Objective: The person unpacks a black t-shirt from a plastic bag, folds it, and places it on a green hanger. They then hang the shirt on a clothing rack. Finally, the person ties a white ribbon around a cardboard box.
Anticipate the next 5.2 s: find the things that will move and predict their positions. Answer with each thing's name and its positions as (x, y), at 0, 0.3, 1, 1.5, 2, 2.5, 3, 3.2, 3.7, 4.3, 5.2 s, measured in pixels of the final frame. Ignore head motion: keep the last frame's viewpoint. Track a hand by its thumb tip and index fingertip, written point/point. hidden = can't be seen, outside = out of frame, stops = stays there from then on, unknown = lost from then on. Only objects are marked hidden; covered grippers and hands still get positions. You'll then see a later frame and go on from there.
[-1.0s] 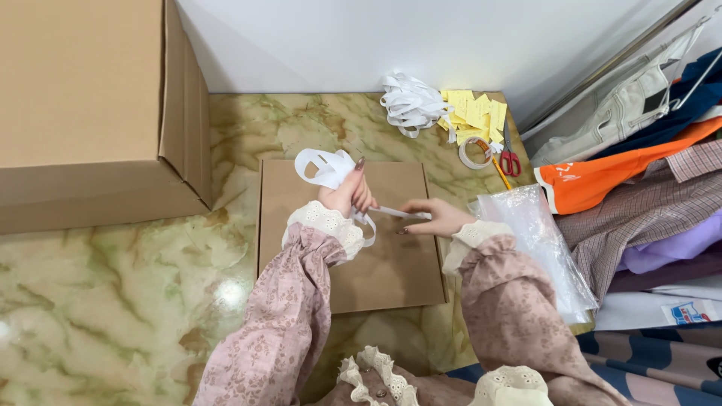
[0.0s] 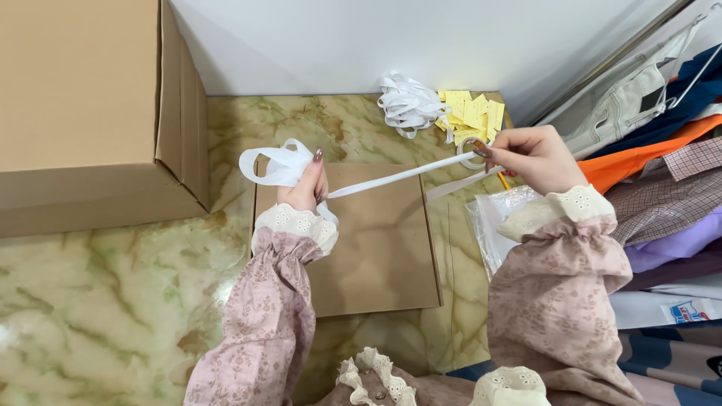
white ribbon: (288, 167) (302, 176) (370, 166) (361, 173) (321, 163) (344, 177) (346, 178) (324, 177) (312, 175) (348, 191) (343, 197)
left hand: (317, 150)/(320, 193) (346, 177)/(343, 186) (412, 188)/(393, 171) (400, 165)/(401, 195) (358, 153)/(355, 191) (397, 217)/(385, 175) (388, 197)/(370, 193) (364, 172)/(363, 204) (338, 157)/(345, 195) (381, 218)/(363, 196) (361, 210)/(348, 204)
right hand: (482, 152)/(484, 165) (436, 151)/(436, 169) (387, 172)/(383, 178) (418, 207)/(413, 200) (451, 168)/(451, 184) (387, 176)/(388, 185) (381, 184)/(372, 152) (384, 217)/(375, 178) (360, 253)/(349, 236) (382, 234)/(385, 236) (393, 212)/(383, 212)

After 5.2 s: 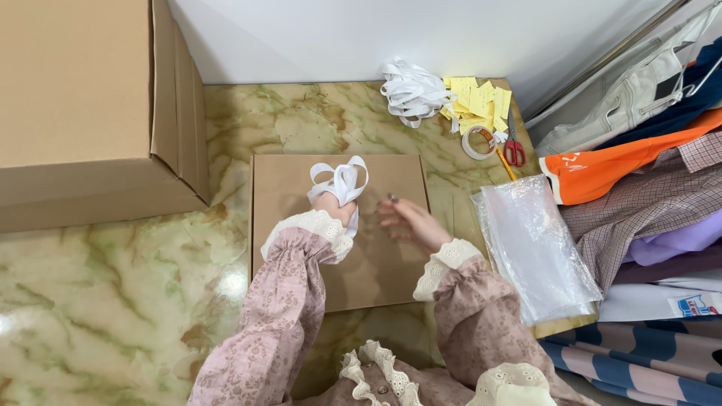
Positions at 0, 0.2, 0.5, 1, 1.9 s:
white ribbon: (342, 186) (359, 193) (372, 197) (417, 170) (399, 76)
left hand: (361, 199)/(347, 193) (371, 215)/(354, 212) (379, 224)/(368, 219) (398, 213)/(385, 196) (329, 177)/(311, 150)
right hand: (394, 201)/(383, 201) (378, 212)/(363, 217) (362, 200)/(363, 205) (410, 165)/(405, 175) (409, 84)/(401, 66)

